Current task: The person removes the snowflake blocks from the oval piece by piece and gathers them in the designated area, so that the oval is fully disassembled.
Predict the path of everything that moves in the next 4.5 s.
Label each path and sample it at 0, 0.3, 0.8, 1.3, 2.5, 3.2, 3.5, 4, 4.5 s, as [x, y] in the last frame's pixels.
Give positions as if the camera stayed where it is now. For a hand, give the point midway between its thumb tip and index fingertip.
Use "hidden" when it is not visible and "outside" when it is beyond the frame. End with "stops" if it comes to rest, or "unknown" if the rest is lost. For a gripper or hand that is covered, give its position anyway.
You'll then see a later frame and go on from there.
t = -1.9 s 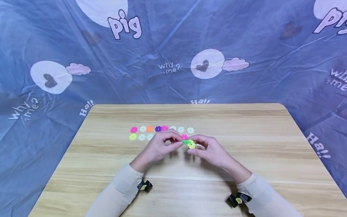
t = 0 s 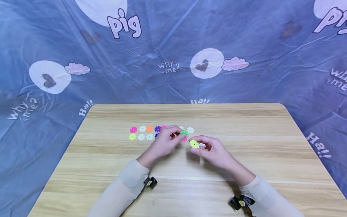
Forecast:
green snowflake block: [184, 133] [187, 135] [191, 137] stops
yellow snowflake block: [194, 144] [195, 145] [196, 146] [196, 146] [193, 142] [188, 144] [185, 142] stops
white snowflake block: [202, 145] [203, 146] [203, 147] [203, 147] [200, 144] [195, 147] [192, 144] stops
left hand: [189, 137] [190, 136] [194, 137] [194, 137] [190, 142] [188, 146] [185, 144] [188, 149] [187, 148]

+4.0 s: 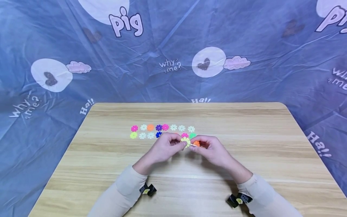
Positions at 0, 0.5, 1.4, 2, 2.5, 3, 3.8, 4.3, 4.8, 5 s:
yellow snowflake block: [185, 142] [185, 142] [185, 142] [185, 139] [190, 130] [195, 130] [200, 129] stops
orange snowflake block: [196, 143] [196, 143] [196, 144] [200, 144] [203, 145] stops
left hand: [189, 147] [188, 146] [188, 147] [189, 144] [192, 134] [196, 133] [202, 132] [203, 130] [197, 127] [194, 129]
right hand: [193, 147] [193, 147] [193, 147] [197, 147] [201, 148] [201, 150] [200, 152] [201, 152] [200, 151] [200, 149]

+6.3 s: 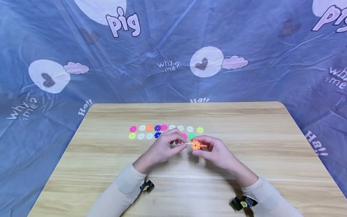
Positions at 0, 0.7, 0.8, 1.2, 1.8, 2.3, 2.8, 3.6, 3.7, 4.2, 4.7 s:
white snowflake block: [189, 143] [185, 145] [185, 145] [185, 146] [185, 141] [190, 135] [197, 136] [202, 138] stops
orange snowflake block: [196, 145] [193, 145] [193, 146] [194, 146] [198, 147] [200, 149] [200, 151] [200, 152] [200, 151] [199, 151] [199, 148]
orange snowflake block: [203, 146] [201, 145] [201, 146] [202, 146] [206, 147] [208, 149] [208, 150] [208, 151] [208, 151] [207, 150] [208, 148]
left hand: [191, 147] [191, 149] [190, 149] [191, 149] [191, 144] [193, 135] [201, 137] [203, 137] [203, 137] [201, 136] [196, 137]
right hand: [196, 148] [193, 148] [194, 148] [195, 149] [198, 149] [201, 152] stops

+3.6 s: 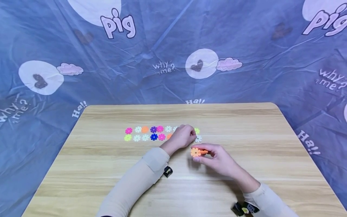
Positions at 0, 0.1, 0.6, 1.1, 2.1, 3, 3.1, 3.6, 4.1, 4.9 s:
orange snowflake block: [196, 153] [196, 152] [195, 152] [195, 149] [192, 146] [186, 146] [186, 147] [186, 147] [186, 147] [191, 138]
orange snowflake block: [204, 152] [204, 152] [203, 151] [203, 148] [200, 146] [194, 146] [194, 146] [194, 148] [195, 148] [199, 147]
left hand: [199, 138] [199, 138] [197, 137] [192, 138] [192, 149] [190, 151] [190, 152] [191, 151] [193, 151] [195, 141]

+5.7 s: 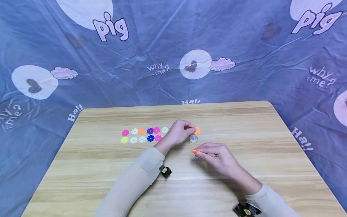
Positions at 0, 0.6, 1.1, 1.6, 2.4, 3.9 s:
orange snowflake block: [195, 151] [196, 152] [197, 152] [198, 151] [198, 147] [202, 141]
left hand: [200, 131] [204, 132] [203, 130] [199, 129] [190, 130] [169, 135]
right hand: [200, 154] [200, 155] [201, 156] [202, 153] [204, 149] [207, 142]

